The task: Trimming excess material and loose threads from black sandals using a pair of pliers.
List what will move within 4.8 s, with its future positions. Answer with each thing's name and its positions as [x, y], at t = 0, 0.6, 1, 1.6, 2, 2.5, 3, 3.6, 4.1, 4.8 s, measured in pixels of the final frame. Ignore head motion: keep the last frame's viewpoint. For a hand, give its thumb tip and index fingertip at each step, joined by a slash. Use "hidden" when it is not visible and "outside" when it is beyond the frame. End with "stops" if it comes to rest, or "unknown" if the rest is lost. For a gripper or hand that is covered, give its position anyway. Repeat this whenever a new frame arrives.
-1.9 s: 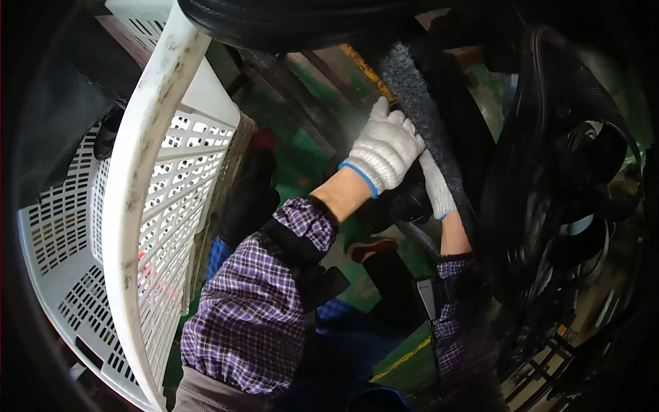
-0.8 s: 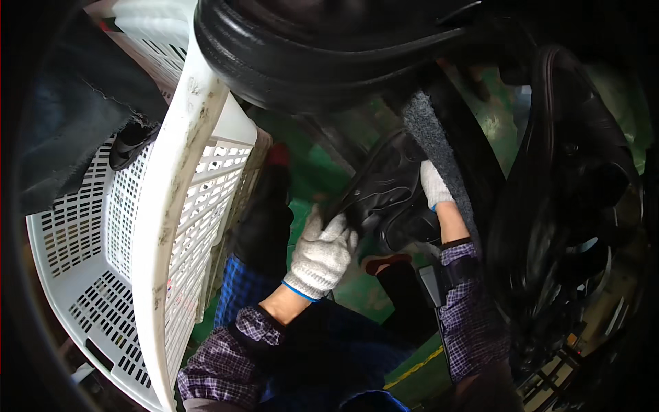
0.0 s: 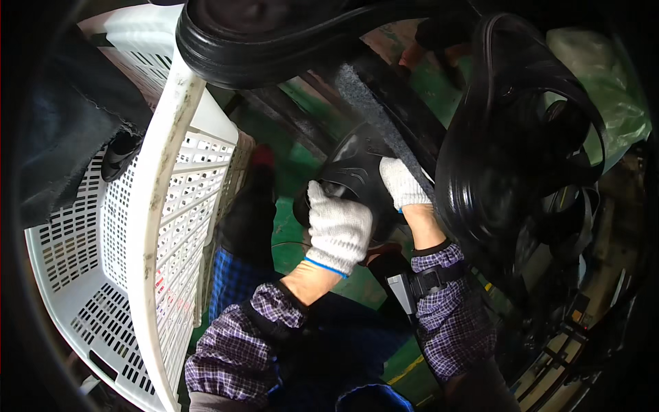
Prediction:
red-handled pliers: hidden hidden [382, 156] hidden hidden hidden hidden [387, 296] [124, 173] [324, 319]
black sandal: [348, 175] [356, 210] [336, 188] [330, 157] [353, 148] hidden hidden hidden hidden hidden
black sandal: [379, 204] [379, 204] [379, 204] [379, 204] [389, 206] [373, 177] hidden hidden hidden hidden
black sandal: hidden hidden hidden hidden hidden [148, 181] [148, 181] [148, 181] [170, 171] [228, 335]
left hand: [354, 221]/[344, 224] [333, 244]/[328, 252] [321, 239]/[310, 238] [355, 183]/[347, 168] [376, 182]/[360, 177] [346, 144]/[336, 129] [309, 85]/[294, 64] [214, 379]/[205, 354] [172, 178]/[161, 189] outside
right hand: [394, 149]/[402, 137] [397, 160]/[402, 147] [372, 171]/[371, 145] [415, 198]/[420, 180] [426, 192]/[417, 183] [418, 222]/[411, 212] [409, 275]/[413, 260] [337, 316]/[340, 294] [132, 210]/[128, 185] [279, 367]/[275, 315]

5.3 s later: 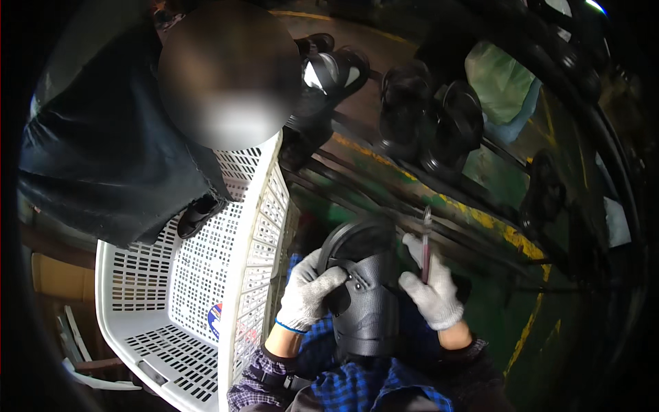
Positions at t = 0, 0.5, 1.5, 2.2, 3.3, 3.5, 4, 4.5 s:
red-handled pliers: [426, 247] [351, 281] hidden hidden hidden hidden hidden [298, 224]
black sandal: [362, 286] [346, 282] [362, 260] [374, 265] [358, 220] [367, 170] hidden hidden
black sandal: [200, 215] [200, 215] [200, 215] [200, 215] [200, 215] [200, 215] [198, 229] [145, 251]
left hand: [343, 272]/[346, 251] [335, 278]/[330, 253] [324, 225]/[331, 221] [364, 274]/[366, 265] [287, 288]/[287, 262] [185, 264]/[184, 253] [197, 239]/[198, 246] [143, 290]/[135, 276]
right hand: [401, 275]/[409, 241] [370, 308]/[367, 281] [377, 295]/[383, 273] [384, 291]/[388, 274] [373, 244]/[370, 233] [373, 177]/[376, 174] [390, 215]/[391, 210] [280, 262]/[285, 225]

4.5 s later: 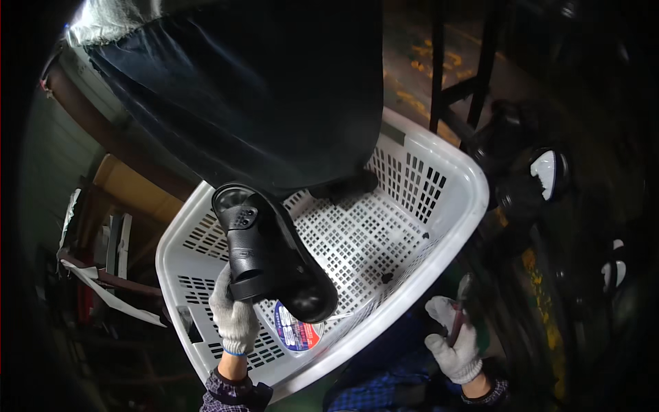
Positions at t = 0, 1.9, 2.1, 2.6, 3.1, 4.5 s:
red-handled pliers: [458, 312] hidden hidden hidden [501, 323] [463, 406]
black sandal: [270, 253] [475, 359] [491, 325] hidden hidden [517, 277]
black sandal: [345, 185] [345, 185] [345, 185] [327, 189] [339, 223] [437, 385]
left hand: [242, 286]/[236, 262] [479, 360]/[474, 342] [421, 367]/[429, 330] [332, 213]/[324, 202] [307, 224]/[317, 221] [429, 369]/[442, 347]
right hand: [424, 341]/[441, 301] [462, 374]/[467, 366] [509, 323]/[507, 317] [538, 312]/[534, 298] [479, 333]/[483, 320] [438, 407]/[456, 398]

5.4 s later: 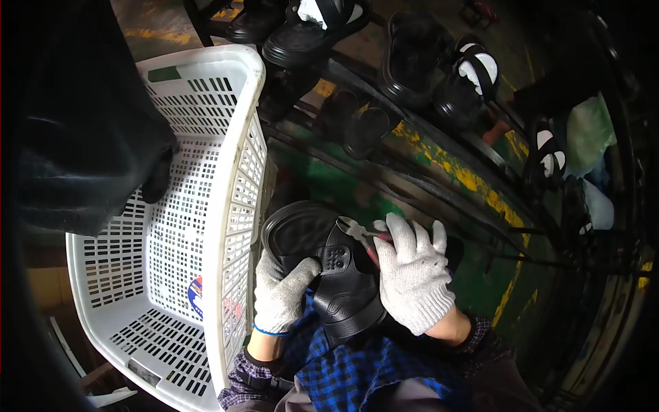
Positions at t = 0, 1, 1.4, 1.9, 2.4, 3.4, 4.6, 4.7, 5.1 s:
red-handled pliers: [362, 237] hidden hidden [451, 243] [454, 221] hidden [385, 219] [381, 215] [341, 174]
black sandal: [329, 270] [393, 232] [406, 221] [364, 247] [350, 232] [358, 227] hidden hidden hidden
black sandal: [158, 180] [158, 180] [158, 180] [158, 180] [158, 180] [158, 180] [190, 191] [195, 219] [107, 220]
left hand: [316, 264]/[303, 229] [303, 226]/[327, 201] [318, 228]/[331, 207] [353, 251]/[371, 233] [339, 225]/[352, 215] [320, 238]/[335, 229] [188, 207]/[178, 204] [184, 236]/[176, 234] [127, 286]/[116, 277]
right hand: [383, 263]/[383, 237] [405, 256]/[369, 269] [417, 248]/[383, 268] [415, 268]/[427, 222] [429, 255]/[421, 231] [375, 248]/[371, 245] [379, 238]/[381, 244] [371, 232]/[370, 233] [308, 242]/[306, 176]

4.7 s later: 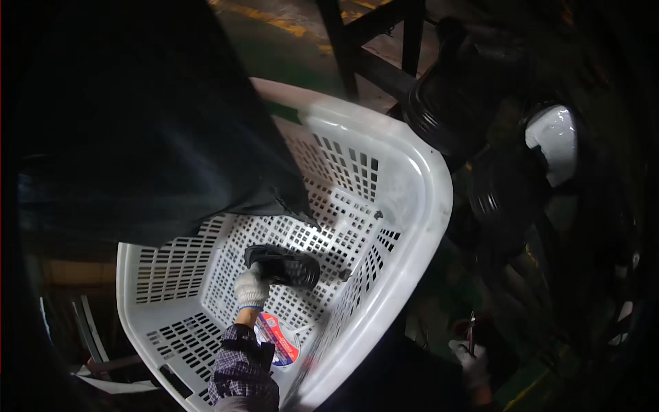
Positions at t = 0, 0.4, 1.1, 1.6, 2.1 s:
red-handled pliers: [472, 334] [479, 385] hidden hidden outside
black sandal: [282, 267] [198, 396] [504, 393] [453, 401] [435, 385]
left hand: [263, 277]/[254, 271] [213, 402]/[205, 403] outside outside/[450, 383] [404, 393]/[439, 364]
right hand: [456, 348]/[454, 344] outside/[449, 374] [493, 404]/[476, 409] outside/[463, 396] outside

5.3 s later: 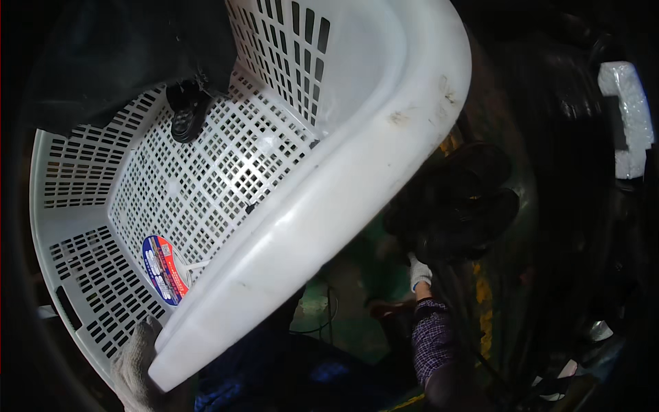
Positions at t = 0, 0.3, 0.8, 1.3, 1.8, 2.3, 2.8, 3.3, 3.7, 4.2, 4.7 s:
left hand: [180, 370]/[144, 334] [187, 369]/[158, 320] [180, 368]/[157, 318] [180, 367]/[152, 326] [178, 373]/[149, 326] [176, 381]/[157, 330] [202, 407]/[154, 347] [177, 394]/[180, 367] [161, 384]/[150, 339] [143, 333]/[130, 282] [186, 396]/[170, 335]
right hand: [404, 259]/[411, 252] [420, 261]/[418, 259] [402, 265]/[408, 260] [417, 285]/[423, 279] [391, 259]/[403, 255] [383, 213]/[395, 216] [355, 296]/[345, 283] [277, 265]/[284, 235] [253, 117]/[264, 110] [212, 135]/[221, 125] [337, 263]/[352, 248]

